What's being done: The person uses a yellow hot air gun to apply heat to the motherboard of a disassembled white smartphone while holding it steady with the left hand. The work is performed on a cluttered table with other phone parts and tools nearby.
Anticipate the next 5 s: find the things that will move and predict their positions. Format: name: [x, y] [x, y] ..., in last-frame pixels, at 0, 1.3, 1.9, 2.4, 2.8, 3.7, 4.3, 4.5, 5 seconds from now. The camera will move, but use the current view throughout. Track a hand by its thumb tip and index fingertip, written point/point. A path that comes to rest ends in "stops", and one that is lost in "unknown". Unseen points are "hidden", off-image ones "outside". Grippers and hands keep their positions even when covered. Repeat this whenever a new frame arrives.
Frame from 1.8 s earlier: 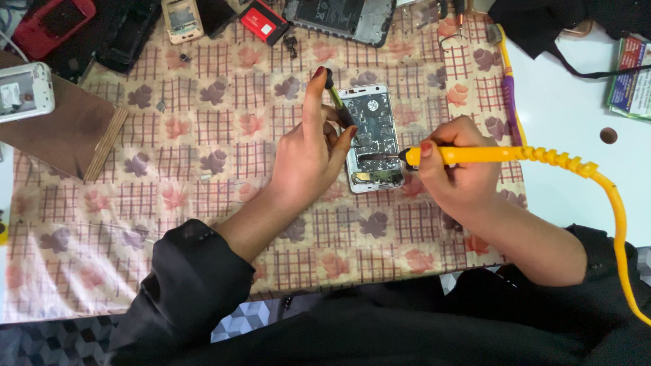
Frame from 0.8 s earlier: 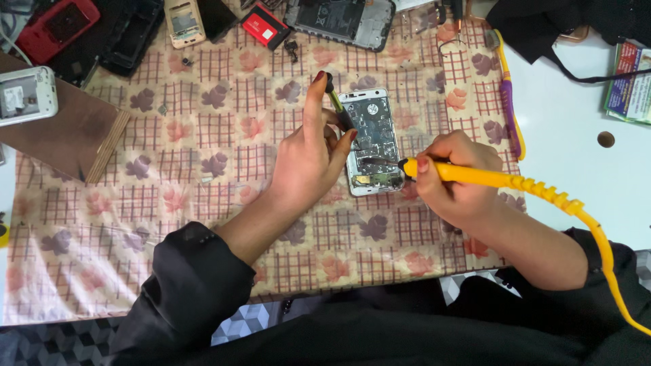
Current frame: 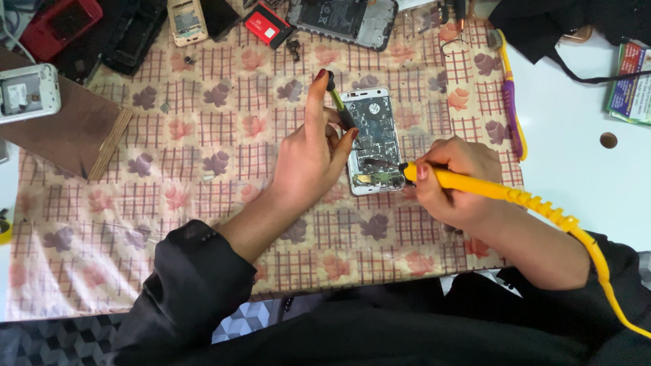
yellow soldering iron: [476, 186] [481, 168] [481, 169] [476, 198] [491, 146] [479, 166] [487, 154] [496, 149] [483, 168]
right hand: [415, 166]/[430, 165] [425, 154]/[435, 156] [427, 154]/[435, 156] [415, 170]/[427, 169] [438, 138]/[446, 144] [424, 152]/[433, 158] [433, 143]/[440, 147] [441, 139]/[450, 148] [425, 152]/[435, 154]

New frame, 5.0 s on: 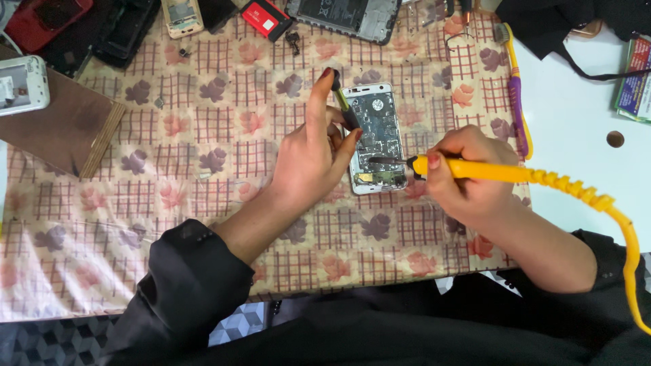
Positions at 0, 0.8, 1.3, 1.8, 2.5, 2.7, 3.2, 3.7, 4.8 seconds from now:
yellow soldering iron: [488, 171] [477, 198] [493, 160] [486, 172] [481, 170] [479, 171] [481, 175] [477, 184] [474, 189]
right hand: [429, 154]/[439, 156] [414, 171]/[427, 168] [437, 146]/[444, 150] [427, 162]/[437, 160] [423, 160]/[436, 161] [421, 161]/[433, 159] [422, 162]/[433, 161] [417, 171]/[432, 167] [415, 172]/[431, 168]

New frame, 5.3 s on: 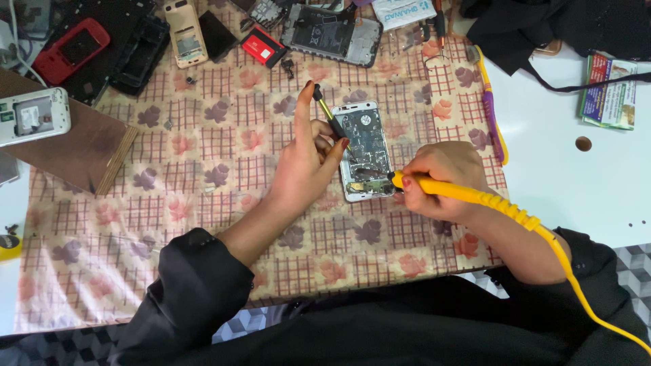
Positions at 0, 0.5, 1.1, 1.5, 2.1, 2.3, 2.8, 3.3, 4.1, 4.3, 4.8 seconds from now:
green and black screwdriver: [332, 119] [333, 120] [332, 118] [336, 122] [339, 126] [339, 129] [342, 133] [342, 135] [335, 128] [326, 123] [334, 125]
left hand: [342, 144]/[304, 87] [343, 146]/[306, 88] [344, 144]/[306, 86] [345, 148]/[309, 91] [348, 149]/[314, 97] [349, 151]/[318, 101] [350, 153]/[323, 105] [349, 153]/[319, 106] [347, 150]/[312, 105] [339, 144]/[301, 99] [344, 148]/[310, 102]

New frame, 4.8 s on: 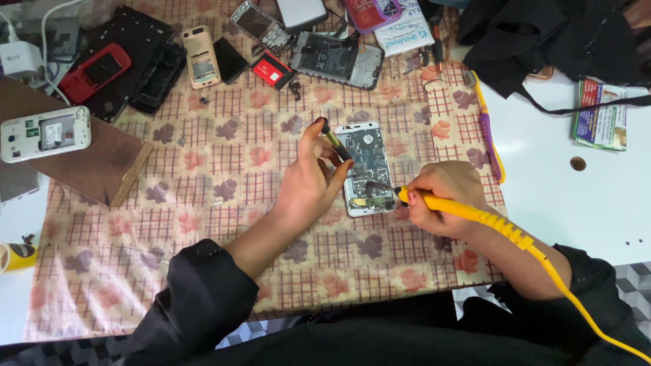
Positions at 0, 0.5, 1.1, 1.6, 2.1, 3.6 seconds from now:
yellow soldering iron: [454, 207] [454, 206] [456, 201] [458, 201] [470, 187] [440, 224]
right hand: [407, 190]/[417, 189] [404, 189]/[416, 188] [412, 182]/[419, 183] [414, 183]/[422, 184] [428, 171]/[433, 174] [400, 199]/[411, 195]

